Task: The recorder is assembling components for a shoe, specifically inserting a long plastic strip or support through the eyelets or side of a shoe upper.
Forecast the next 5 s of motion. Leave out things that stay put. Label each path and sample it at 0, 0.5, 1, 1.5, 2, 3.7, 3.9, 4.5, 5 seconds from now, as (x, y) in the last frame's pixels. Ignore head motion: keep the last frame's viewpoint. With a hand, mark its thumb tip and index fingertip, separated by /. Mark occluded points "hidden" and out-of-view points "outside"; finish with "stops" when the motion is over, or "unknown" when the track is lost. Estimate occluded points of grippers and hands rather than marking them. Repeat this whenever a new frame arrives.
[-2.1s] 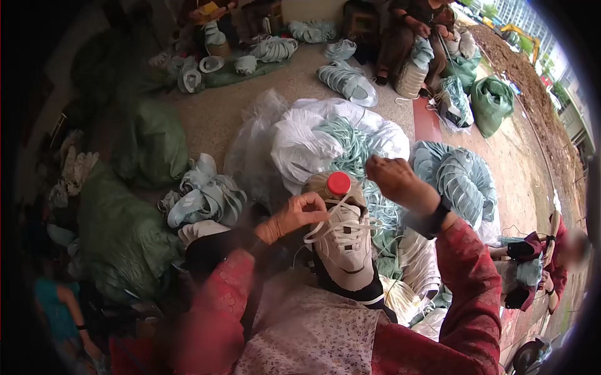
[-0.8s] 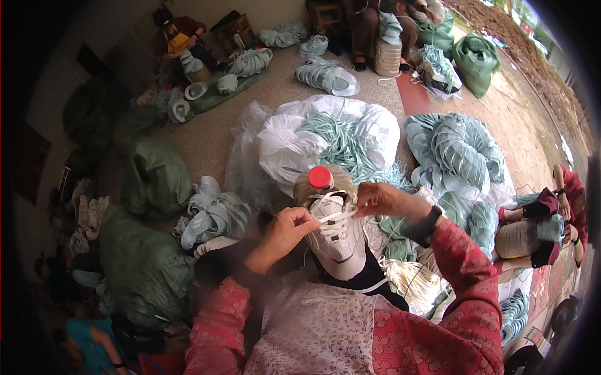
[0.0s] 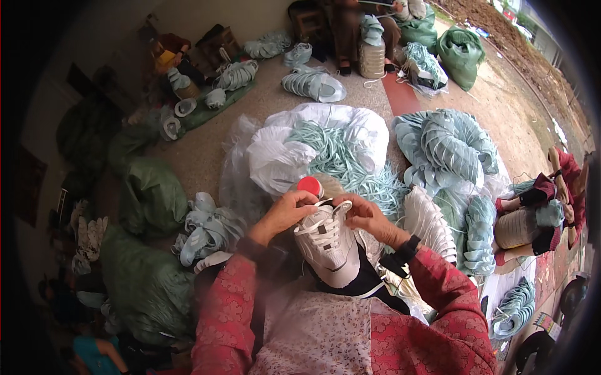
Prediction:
laced cream shoe upper: (328, 244) (326, 242) (326, 241) (326, 241) (326, 243) (219, 239) (192, 212) (172, 125) (122, 287)
second laced cream shoe upper: hidden hidden hidden hidden hidden hidden hidden (256, 281) (304, 260)
left hand: (315, 210)/(317, 205) (296, 208)/(294, 212) (296, 206)/(294, 210) (296, 210)/(293, 213) (300, 243)/(299, 223) (221, 215)/(241, 213) (168, 218)/(180, 210) (77, 160)/(96, 132) (75, 274)/(111, 224)
right hand: (347, 222)/(337, 204) (343, 211)/(342, 215) (339, 216)/(339, 214) (337, 215)/(341, 214) (342, 210)/(342, 210) (423, 262)/(423, 262) (432, 281)/(432, 284) (336, 249)/(334, 235) (304, 248)/(296, 237)

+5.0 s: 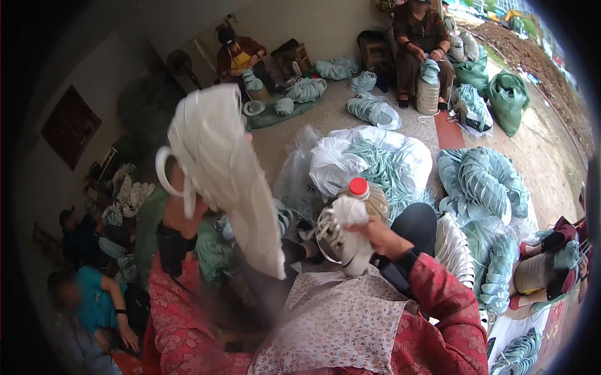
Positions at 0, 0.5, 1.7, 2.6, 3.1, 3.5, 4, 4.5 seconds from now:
laced cream shoe upper: (225, 173) (330, 231) (502, 321) outside (435, 368) (437, 364) (431, 368) hidden
second laced cream shoe upper: (346, 234) (369, 247) (502, 332) outside (440, 365) (443, 360) (437, 362) hidden
left hand: (192, 149)/(240, 132) (285, 206)/(299, 204) (407, 236)/(414, 227) (394, 245)/(406, 230) (394, 247)/(406, 231) unknown
right hand: (347, 229)/(342, 220) (362, 237)/(353, 226) (512, 332)/(510, 326) outside (438, 365)/(436, 367) (431, 363)/(429, 368) (457, 317)/(458, 321) (458, 285)/(460, 289)

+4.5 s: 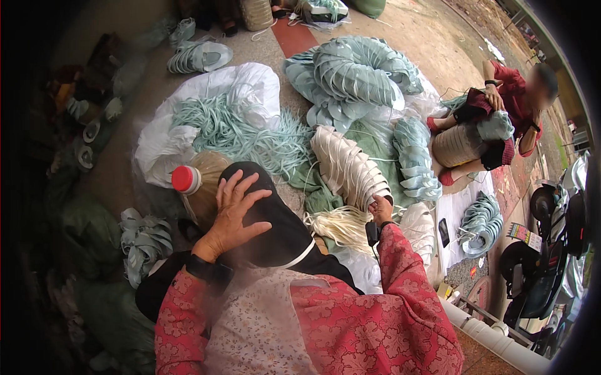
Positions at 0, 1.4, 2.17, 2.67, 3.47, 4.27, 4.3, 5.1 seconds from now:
stack of unlaced cream shoe uppers: (374, 192) (378, 190) (377, 190) (374, 190) (391, 206) (434, 176) (324, 214) (176, 190)
right hand: (372, 194)/(376, 197) (361, 187)/(366, 187) (371, 196)/(372, 191) (358, 182)/(362, 183) (392, 210)/(391, 206) (566, 203)/(565, 159) (541, 177)/(507, 115) (180, 127)/(179, 139)

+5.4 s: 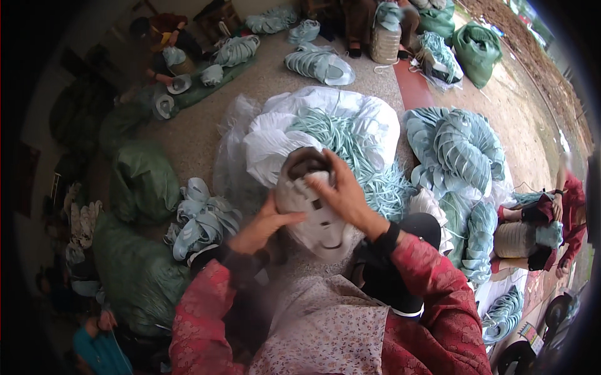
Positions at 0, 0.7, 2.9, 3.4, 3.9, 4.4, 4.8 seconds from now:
plastic bottle with red cap: hidden (318, 224) (327, 265) hidden hidden hidden hidden
stack of unlaced cream shoe uppers: (317, 204) (319, 209) (322, 262) (316, 271) (318, 274) (324, 271) (319, 271)
left hand: (303, 212)/(288, 180) (275, 179)/(286, 176) (301, 218)/(319, 223) (291, 220)/(302, 207) (325, 239)/(332, 216) (321, 235)/(326, 212) (313, 242)/(317, 218)
right hand: (313, 181)/(327, 153) (345, 169)/(340, 176) (351, 227)/(351, 230) (301, 230)/(297, 209) (325, 236)/(326, 207) (321, 234)/(318, 211) (383, 253)/(374, 230)

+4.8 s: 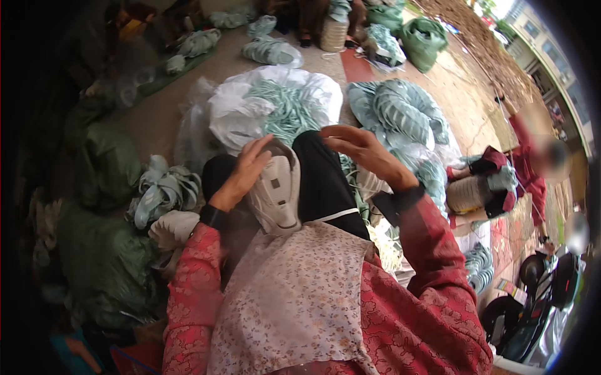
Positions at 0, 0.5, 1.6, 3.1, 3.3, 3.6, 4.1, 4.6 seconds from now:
stack of unlaced cream shoe uppers: (276, 187) (269, 185) (259, 186) (264, 191) (259, 193) (256, 195) (266, 189) (265, 189)
loose cream shoelace: (336, 216) (377, 212) hidden hidden hidden hidden hidden hidden
bundle of cream shoelaces: (385, 242) (385, 242) (369, 243) (389, 232) (384, 229) (380, 227) (381, 236) (385, 234)
left hand: (269, 155)/(272, 137) (267, 152)/(271, 136) (264, 154)/(262, 136) (259, 158)/(258, 141) (256, 162)/(253, 144) (256, 163)/(252, 146) (263, 155)/(262, 139) (262, 156)/(262, 142)
right hand: (331, 151)/(321, 138) (398, 212)/(393, 216) (348, 240)/(360, 226) (399, 218)/(399, 216) (396, 211)/(402, 218) (382, 220)/(382, 224) (383, 257)/(391, 247) (369, 234)/(368, 232)

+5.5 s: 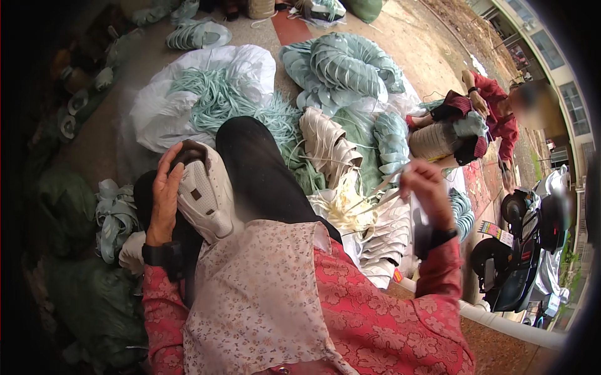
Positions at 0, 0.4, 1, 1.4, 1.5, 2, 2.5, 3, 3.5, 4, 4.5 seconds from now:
flat cream shoelace: (390, 183) (350, 169) (214, 131) (193, 197) (193, 196) (226, 228) (236, 229) (256, 252) (222, 252) (227, 248) (227, 248)
left hand: (181, 165)/(182, 146) (184, 165)/(182, 145) (158, 243)/(171, 238) (103, 275)/(122, 291) (101, 263)/(111, 275) (91, 293)/(89, 281) (71, 277)/(74, 266) (109, 290)/(119, 304) (178, 234)/(166, 243) (136, 223)/(139, 217) (111, 265)/(106, 263)

